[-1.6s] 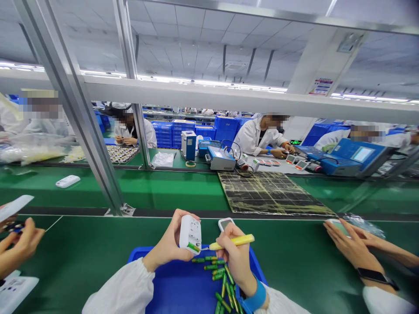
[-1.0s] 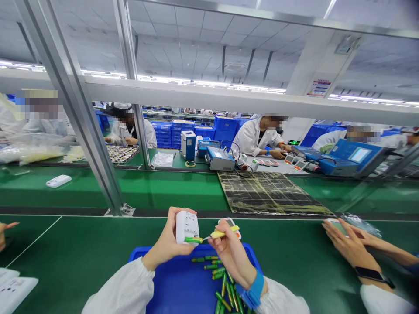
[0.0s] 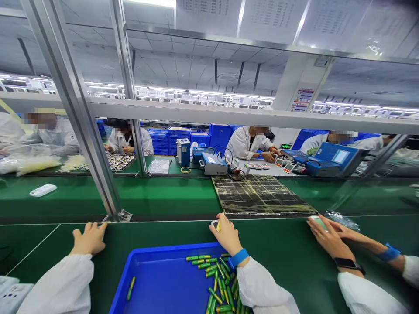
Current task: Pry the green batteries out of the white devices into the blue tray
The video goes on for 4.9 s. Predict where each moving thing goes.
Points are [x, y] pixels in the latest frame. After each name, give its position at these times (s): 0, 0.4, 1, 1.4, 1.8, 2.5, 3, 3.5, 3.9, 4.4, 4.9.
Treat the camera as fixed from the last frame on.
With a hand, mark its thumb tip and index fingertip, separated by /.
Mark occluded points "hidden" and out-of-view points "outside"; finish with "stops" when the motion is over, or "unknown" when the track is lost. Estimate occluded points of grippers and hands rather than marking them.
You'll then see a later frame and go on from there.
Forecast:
yellow pry tool: [219, 225] [219, 221] hidden hidden hidden [225, 233] [224, 240] [226, 239] [220, 242] [219, 244] [217, 242]
blue tray: [182, 289] [182, 289] [186, 272] stops
white device with orange trim: [117, 236] [84, 238] stops
white device with orange trim: [216, 225] [210, 218] [203, 217] [200, 221] [192, 227] [194, 238] [192, 241] [185, 236] [188, 239] [185, 237] [180, 230]
green battery: hidden hidden [206, 223] [204, 227] [198, 236] [200, 252] hidden hidden hidden hidden [184, 245]
right hand: [213, 226]/[215, 221] [208, 223]/[216, 216] [210, 211]/[205, 208] [208, 216]/[200, 213] [199, 221]/[189, 221] [211, 229]/[220, 233] [209, 239]/[217, 241] [211, 235]/[220, 240] [207, 240]/[214, 244] stops

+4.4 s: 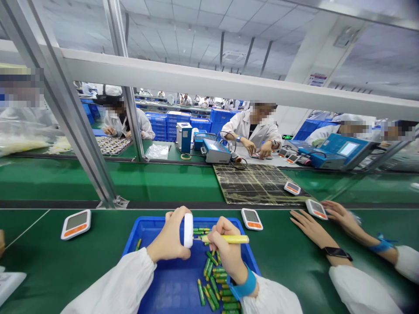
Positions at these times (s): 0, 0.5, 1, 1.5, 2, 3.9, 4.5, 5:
yellow pry tool: [227, 239] [223, 236] [227, 234] [212, 229] [215, 229] hidden [217, 213] [217, 225]
white device with orange trim: [188, 230] [183, 224] [186, 225] [184, 224] [173, 220] [28, 230] stops
white device with orange trim: [252, 219] [252, 219] [252, 219] [252, 219] [252, 219] [215, 209] [186, 226] [183, 222]
green battery: hidden [187, 238] [188, 236] [194, 233] hidden hidden hidden hidden
left hand: [185, 251]/[190, 219] [180, 243]/[184, 212] [184, 246]/[188, 212] [189, 245]/[190, 212] [172, 232]/[178, 202] [198, 247]/[191, 208] [191, 244]/[187, 209] [187, 238]/[186, 210]
right hand: [210, 233]/[219, 239] [209, 232]/[217, 237] [212, 228]/[221, 233] [208, 222]/[216, 228] [210, 222]/[219, 225] [214, 200]/[221, 198] [208, 206]/[208, 210] [213, 210]/[209, 226]

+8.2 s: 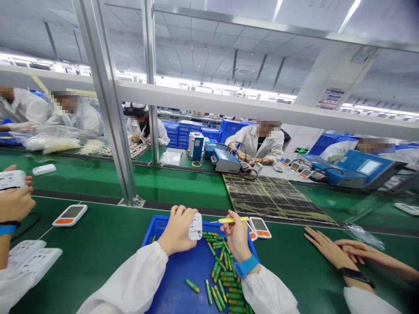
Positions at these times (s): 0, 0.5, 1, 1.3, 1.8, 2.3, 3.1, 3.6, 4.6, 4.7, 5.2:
yellow pry tool: [232, 220] [244, 218] [240, 208] [237, 202] hidden hidden [230, 248] [201, 269] [224, 247] [235, 240] [241, 249]
white device with orange trim: [195, 227] [147, 223] [102, 219] stops
white device with orange trim: [249, 229] [249, 229] [241, 219] [237, 214] [224, 241] [198, 231] [199, 241] [204, 246] [195, 244] [195, 240] [198, 240]
green battery: hidden hidden hidden hidden [221, 247] [202, 240] hidden hidden [199, 259] [199, 254] [201, 254]
right hand: [232, 208]/[230, 217] [236, 217]/[243, 219] [244, 202]/[247, 197] [229, 201]/[231, 197] [228, 220]/[215, 218] [214, 212]/[209, 215] [214, 238]/[220, 255] [202, 259]/[200, 266] [215, 242]/[222, 255] [221, 233]/[230, 247] [226, 236]/[234, 254]

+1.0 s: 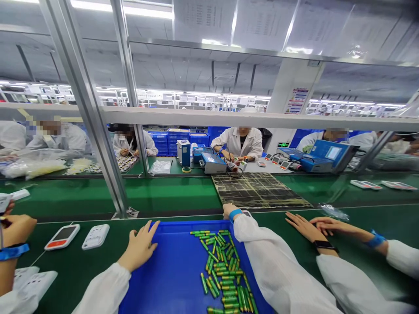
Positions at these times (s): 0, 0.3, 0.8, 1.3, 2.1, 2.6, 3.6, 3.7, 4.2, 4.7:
yellow pry tool: [225, 205] [222, 200] hidden hidden [214, 239] [192, 264] [210, 241] [219, 233] [223, 239] [223, 235]
white device with orange trim: [222, 213] [220, 210] [204, 231] [185, 229] [189, 239] [194, 244] [185, 243] [185, 239] [187, 238] [186, 236]
green battery: hidden hidden [206, 240] [191, 238] hidden hidden [190, 255] [190, 251] [191, 250] [190, 247]
left hand: [147, 239]/[154, 221] [136, 255]/[151, 233] [150, 254]/[160, 229] unknown
right hand: [228, 200]/[229, 195] [214, 200]/[216, 196] [210, 216]/[200, 216] [199, 211]/[196, 215] [200, 234]/[206, 247] [192, 255]/[191, 261] [203, 237]/[208, 248] [207, 229]/[215, 240] [211, 230]/[219, 245] [209, 228]/[217, 241]

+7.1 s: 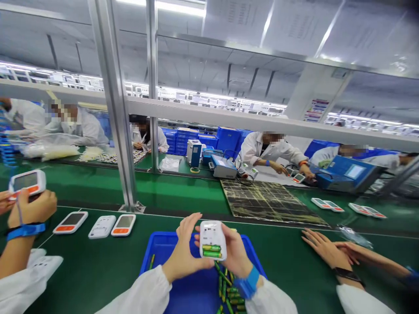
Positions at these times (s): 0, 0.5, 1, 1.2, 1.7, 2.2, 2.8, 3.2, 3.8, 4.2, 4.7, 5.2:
yellow pry tool: hidden [232, 237] [236, 254] [233, 255] [231, 252] [240, 246] [232, 243] [252, 229] [245, 221] [232, 236] [243, 238] [237, 255]
white device with orange trim: [213, 240] [205, 240] [209, 251] [209, 253] [205, 250] [206, 248] [206, 247] [157, 237] [111, 227] stops
white device with orange trim: [255, 232] [255, 232] [255, 232] [255, 232] [255, 232] [255, 232] [255, 232] [255, 232] [245, 220] [208, 233] [207, 238] [208, 244]
green battery: [212, 254] [208, 253] [211, 266] [211, 267] [206, 263] [209, 261] hidden hidden hidden hidden hidden hidden
green battery: hidden hidden hidden hidden hidden hidden hidden hidden hidden [211, 242] [209, 250] [209, 259]
left hand: [215, 260]/[200, 215] [208, 260]/[204, 229] [208, 271]/[211, 241] [209, 273]/[209, 243] [203, 265]/[205, 241] [206, 267]/[205, 238] [205, 262]/[209, 235] unknown
right hand: [220, 220]/[206, 223] [221, 222]/[214, 228] [213, 243]/[223, 266] [212, 244]/[222, 265] [219, 247]/[228, 262] [222, 241]/[229, 255] [224, 233]/[230, 245] [238, 215]/[238, 221] [241, 222]/[246, 218] [213, 225]/[206, 223] [231, 227]/[223, 231] [216, 247]/[227, 252]

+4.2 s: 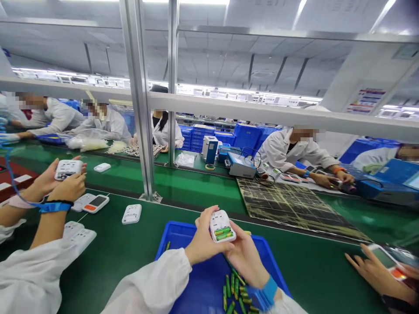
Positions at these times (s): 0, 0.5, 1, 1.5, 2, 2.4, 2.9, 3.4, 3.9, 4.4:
yellow pry tool: [247, 233] [261, 237] [253, 253] [243, 271] [221, 255] [260, 246] [257, 246] [250, 242] [258, 233] [259, 228]
white device with orange trim: [222, 227] [221, 232] [222, 238] [221, 245] [221, 251] [220, 240] [219, 236] [219, 235] [161, 211] [149, 213]
green battery: [225, 236] [223, 244] [223, 253] [222, 252] [221, 252] [221, 252] [220, 250] hidden hidden hidden
left hand: [235, 247]/[219, 207] [222, 251]/[222, 220] [220, 256]/[223, 230] [221, 256]/[224, 239] [222, 264]/[222, 248] [218, 257]/[219, 230] [218, 255]/[218, 227] [215, 246]/[222, 224] [166, 216]/[160, 202] [181, 214]/[187, 203]
right hand: [227, 220]/[220, 218] [247, 224]/[239, 227] [230, 242]/[242, 249] [229, 252]/[233, 262] [229, 257]/[223, 251] [242, 242]/[253, 247] [242, 241]/[252, 246] [242, 235]/[250, 241] [251, 223]/[258, 233] [255, 229]/[260, 226]

